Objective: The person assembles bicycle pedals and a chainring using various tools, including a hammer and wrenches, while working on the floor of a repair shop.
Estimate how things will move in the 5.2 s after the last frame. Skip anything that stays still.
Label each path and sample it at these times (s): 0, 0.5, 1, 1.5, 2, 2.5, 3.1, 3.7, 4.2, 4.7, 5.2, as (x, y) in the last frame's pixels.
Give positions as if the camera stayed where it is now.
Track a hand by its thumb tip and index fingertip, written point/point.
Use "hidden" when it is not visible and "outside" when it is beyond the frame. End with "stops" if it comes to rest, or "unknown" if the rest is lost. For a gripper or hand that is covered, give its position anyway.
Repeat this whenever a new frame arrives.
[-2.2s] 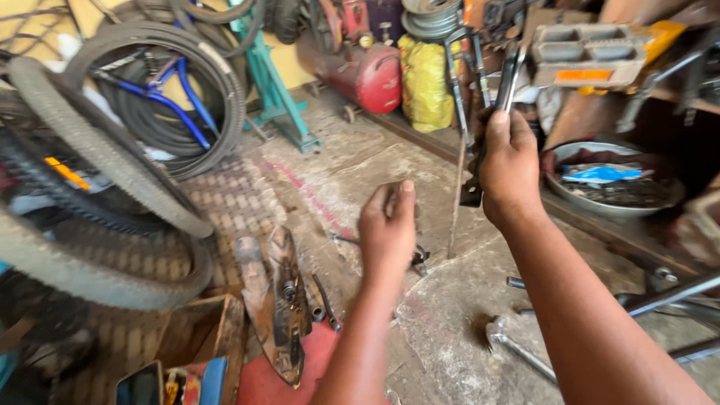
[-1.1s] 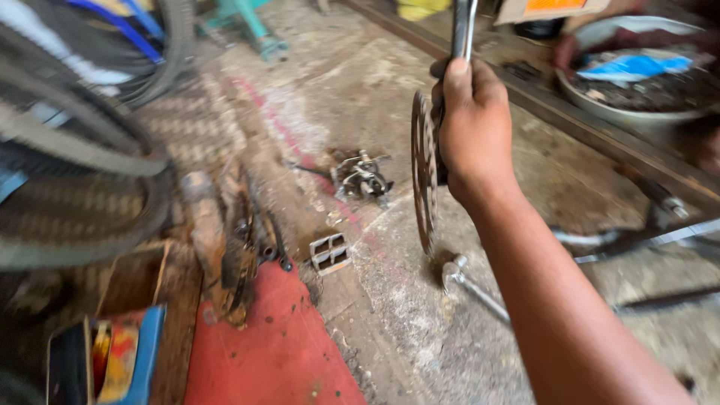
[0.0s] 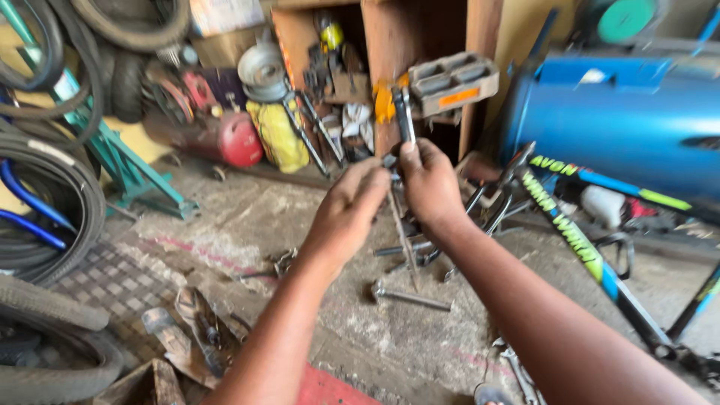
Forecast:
crank arm with chainring and pedal: (402, 186) (426, 211) (409, 242) (412, 248) (389, 254) (386, 268) (392, 258) (351, 253) (360, 258) (383, 260) (338, 252)
silver open-ended wrench: (409, 121) (431, 135) (419, 186) (421, 197) (391, 200) (412, 209) (468, 204) (427, 205) (432, 214) (413, 206) (402, 244)
left hand: (375, 182)/(379, 173) (403, 255)/(414, 255) (422, 288)/(402, 245) (405, 275)/(403, 265) (403, 259)/(420, 283) (375, 260)/(400, 285) (378, 276)/(381, 308) (342, 266)/(343, 289) (353, 271)/(347, 288) (375, 273)/(384, 299) (330, 267)/(338, 280)
right hand: (404, 142)/(392, 153) (425, 169)/(415, 182) (415, 207)/(404, 216) (417, 212)/(405, 219) (392, 224)/(383, 235) (407, 233)/(398, 222) (468, 224)/(466, 209) (441, 221)/(447, 200) (438, 226)/(444, 207) (408, 225)/(395, 214) (415, 249)/(416, 238)

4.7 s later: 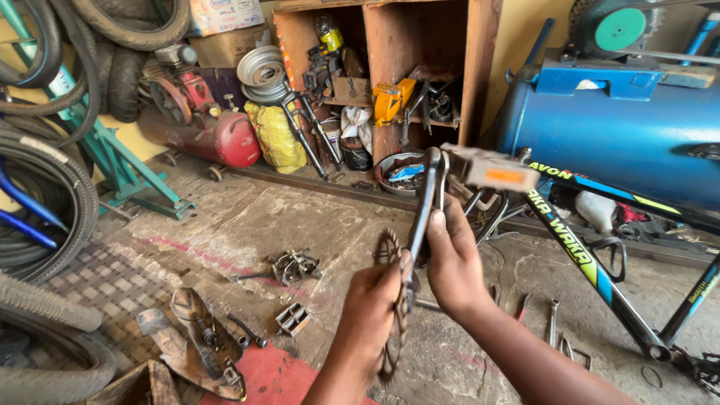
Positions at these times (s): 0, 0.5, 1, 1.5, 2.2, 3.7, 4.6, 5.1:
crank arm with chainring and pedal: (412, 250) (363, 243) (376, 255) (389, 268) (367, 239) (363, 258) (366, 227) (362, 246)
silver open-ended wrench: (441, 197) (429, 235) (505, 190) (538, 198) (456, 192) (506, 196) (420, 208) (396, 318)
left hand: (404, 262)/(412, 288) (356, 257)/(363, 271) (366, 268)/(362, 276) (382, 281)/(355, 292) (365, 258)/(348, 262) (352, 270)/(334, 269) (365, 249)/(345, 252) (353, 260)/(348, 267)
right hand: (436, 216)/(421, 205) (443, 239)/(442, 229) (528, 174)/(533, 165) (562, 167)/(569, 163) (481, 193)/(465, 186) (530, 167)/(524, 165) (423, 233)/(427, 235) (424, 249)/(416, 247)

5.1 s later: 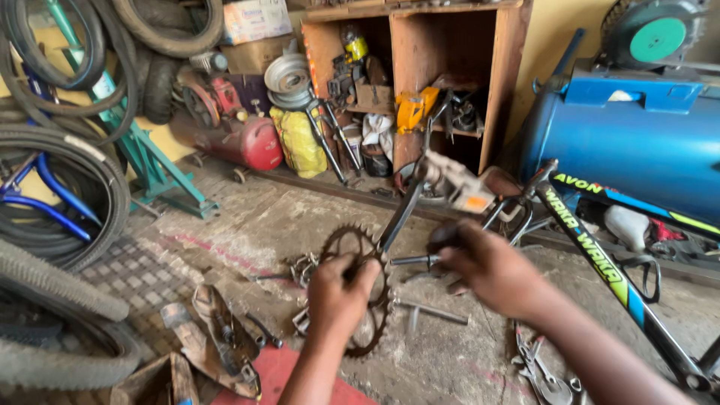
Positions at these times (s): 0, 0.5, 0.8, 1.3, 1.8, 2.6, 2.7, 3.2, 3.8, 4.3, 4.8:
crank arm with chainring and pedal: (381, 247) (379, 251) (376, 287) (388, 335) (387, 323) (368, 271) (367, 269) (378, 264) (382, 297) (380, 269) (381, 262)
silver open-ended wrench: (413, 322) outside outside outside outside (514, 221) (524, 208) (469, 201) (514, 224) (491, 205) (438, 216)
left hand: (372, 261)/(367, 268) (374, 264)/(371, 287) (372, 293)/(367, 320) (385, 342)/(364, 359) (386, 331)/(367, 347) (366, 280)/(358, 297) (363, 280)/(356, 299) (371, 278)/(370, 289) (375, 307)/(369, 296) (375, 284)/(362, 277) (381, 277)/(372, 286)
right hand: (445, 253)/(436, 250) (440, 293)/(439, 277) (434, 350)/(431, 335) outside outside (524, 224)/(521, 213) (536, 213)/(535, 205) (490, 209)/(494, 202) (525, 189)/(529, 163) (520, 184)/(526, 189) (445, 236)/(438, 252)

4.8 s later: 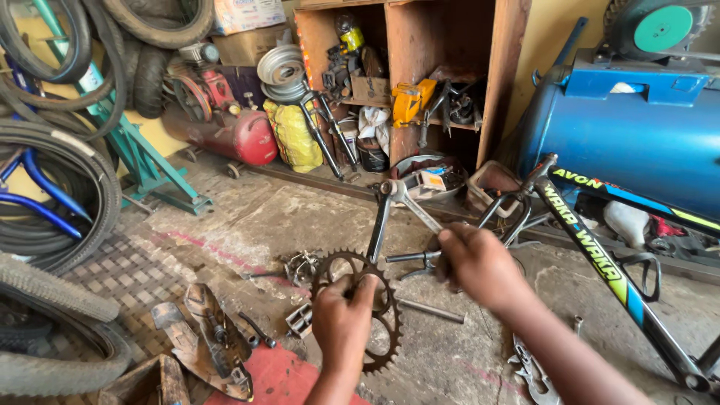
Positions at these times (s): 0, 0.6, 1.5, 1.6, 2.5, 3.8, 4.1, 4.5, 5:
crank arm with chainring and pedal: (370, 261) (350, 254) (413, 275) (416, 272) (418, 298) (407, 283) (444, 302) (380, 266) (406, 279)
silver open-ended wrench: (425, 217) (414, 246) (446, 224) (451, 223) (470, 258) (457, 236) (476, 233) (450, 274) (448, 233)
left hand: (370, 277)/(361, 286) (349, 265)/(356, 276) (411, 286)/(423, 290) (413, 284)/(426, 294) (414, 305)/(422, 319) (407, 300)/(407, 311) (439, 313)/(449, 339) (379, 278)/(380, 287) (404, 296)/(411, 307)
right hand: (436, 235)/(430, 251) (430, 247)/(440, 250) (444, 243)/(434, 229) (444, 241)/(432, 231) (473, 262)/(474, 254) (454, 244)/(452, 236) (470, 244)/(458, 254) (451, 276)/(445, 268) (446, 249)/(458, 230)

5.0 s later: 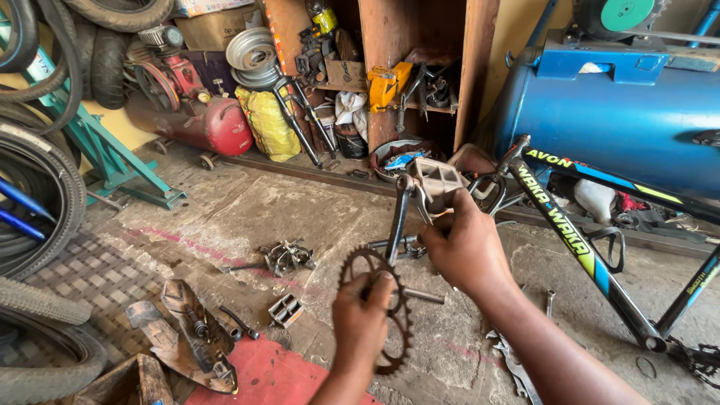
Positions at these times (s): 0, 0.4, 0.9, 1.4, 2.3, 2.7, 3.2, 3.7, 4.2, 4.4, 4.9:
crank arm with chainring and pedal: (389, 261) (410, 268) (437, 290) (361, 251) (379, 258) (382, 258) (373, 252) (413, 262) (368, 254) (353, 246) (374, 257)
silver open-ended wrench: (424, 211) (427, 212) (462, 201) (440, 238) (464, 216) (460, 218) (445, 210) (430, 201) (427, 239) (450, 200) (482, 203)
left hand: (388, 278)/(395, 288) (406, 284)/(419, 288) (420, 284)/(441, 319) (362, 264)/(360, 282) (375, 276)/(362, 282) (377, 276)/(355, 285) (369, 272)/(357, 277) (405, 275)/(417, 297) (368, 262)/(375, 276) (353, 261)/(346, 271) (370, 273)/(356, 278)
right hand: (427, 230)/(438, 211) (424, 224)/(428, 227) (459, 209)/(449, 204) (452, 255)/(444, 233) (470, 227)/(468, 204) (465, 229)/(467, 214) (448, 216)/(448, 214) (429, 221)/(409, 222) (435, 245)/(441, 250) (459, 218)/(464, 208) (500, 204)/(502, 199)

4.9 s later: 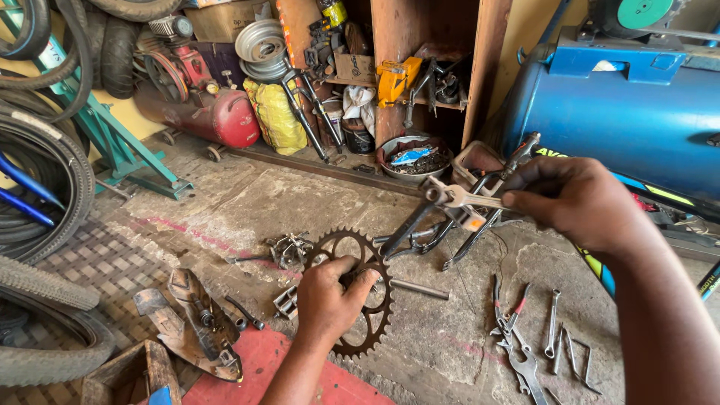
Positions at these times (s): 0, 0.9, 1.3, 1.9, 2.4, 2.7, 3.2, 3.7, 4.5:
crank arm with chainring and pedal: (380, 254) (388, 252) (350, 242) (377, 252) (389, 262) (395, 268) (391, 262) (368, 246) (379, 294)
silver open-ended wrench: (491, 201) (413, 216) (441, 196) (514, 176) (527, 184) (530, 183) (518, 185) (410, 212) (450, 182)
left hand: (376, 270)/(361, 274) (383, 268)/(390, 279) (348, 253)/(349, 272) (370, 269)/(359, 268) (385, 274)/(369, 274) (386, 282)/(372, 273) (385, 275)/(369, 273) (368, 261)/(372, 276) (369, 308)/(372, 325)
right hand: (508, 203)/(510, 197) (400, 243)/(395, 243) (456, 214)/(460, 222) (550, 150)/(548, 148) (566, 153)/(561, 145) (575, 141)/(564, 136) (557, 146)/(549, 148) (421, 236)/(418, 251) (462, 156)/(459, 130)

